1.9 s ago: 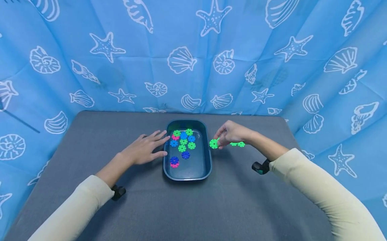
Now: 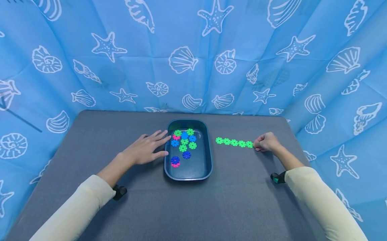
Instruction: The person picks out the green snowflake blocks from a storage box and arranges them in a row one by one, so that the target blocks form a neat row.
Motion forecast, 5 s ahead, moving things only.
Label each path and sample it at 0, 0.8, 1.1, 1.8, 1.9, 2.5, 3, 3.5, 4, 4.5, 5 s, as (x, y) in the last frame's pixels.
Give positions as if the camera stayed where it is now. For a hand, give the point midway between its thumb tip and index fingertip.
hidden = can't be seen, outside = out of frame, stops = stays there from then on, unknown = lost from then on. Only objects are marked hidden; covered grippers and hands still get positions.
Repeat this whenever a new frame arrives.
green snowflake block: (183, 148) (183, 148) (183, 148) (183, 148) (182, 148) (175, 149) (171, 147) (170, 145) (171, 144) (178, 143) (202, 140)
right hand: (258, 145) (224, 124) (205, 124) (188, 144) (187, 144) (181, 144) (176, 145) (173, 146) (175, 143) (184, 142) (209, 139)

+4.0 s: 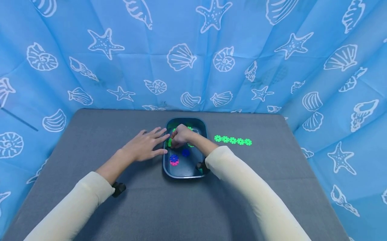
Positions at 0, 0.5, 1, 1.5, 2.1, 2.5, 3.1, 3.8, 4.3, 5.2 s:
green snowflake block: (170, 143) (176, 142) (201, 138) (235, 133) (257, 142) stops
right hand: (174, 142) (182, 140) (208, 137) (240, 132) (264, 141) (263, 142) (264, 143) (246, 124) (210, 123) (190, 134)

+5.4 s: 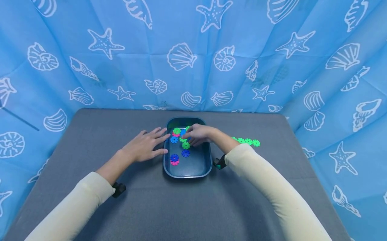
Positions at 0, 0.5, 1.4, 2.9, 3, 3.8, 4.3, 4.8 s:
green snowflake block: (186, 145) (174, 150) (169, 150) (190, 146) (197, 145) (252, 134) (265, 140) (264, 143)
right hand: (187, 136) (178, 140) (174, 142) (195, 142) (203, 141) (259, 132) (272, 139) (272, 143)

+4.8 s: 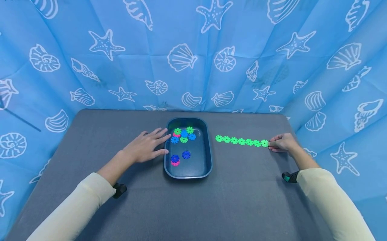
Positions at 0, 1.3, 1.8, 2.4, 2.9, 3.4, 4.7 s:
green snowflake block: (184, 140) (184, 140) (184, 140) (182, 140) (178, 142) (172, 142) (171, 142)
right hand: (272, 143) (226, 118) (197, 126) (188, 133) (183, 136) (178, 137) (177, 140)

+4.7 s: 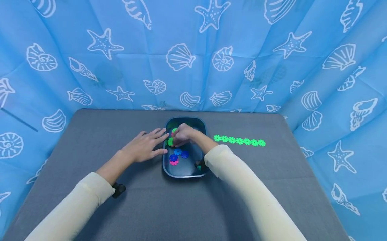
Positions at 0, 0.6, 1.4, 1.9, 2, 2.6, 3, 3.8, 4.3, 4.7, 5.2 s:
green snowflake block: (170, 142) (193, 131) (250, 131) (269, 139) (269, 140) (269, 142) stops
right hand: (175, 139) (199, 130) (256, 131) (275, 138) (276, 139) (277, 143) (273, 136) (208, 116) (195, 122) (191, 125) (187, 126)

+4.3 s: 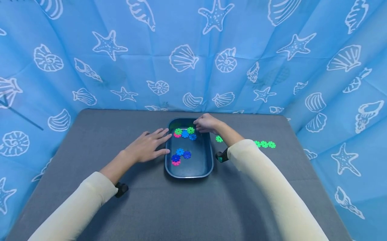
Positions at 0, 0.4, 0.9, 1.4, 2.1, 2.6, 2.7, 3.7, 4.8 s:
green snowflake block: (190, 131) (190, 130) (185, 130) (182, 130) (175, 132) (171, 131) (171, 132) (174, 133) (227, 128)
right hand: (198, 123) (194, 126) (190, 127) (187, 129) (182, 131) (178, 132) (177, 132) (180, 132) (234, 127)

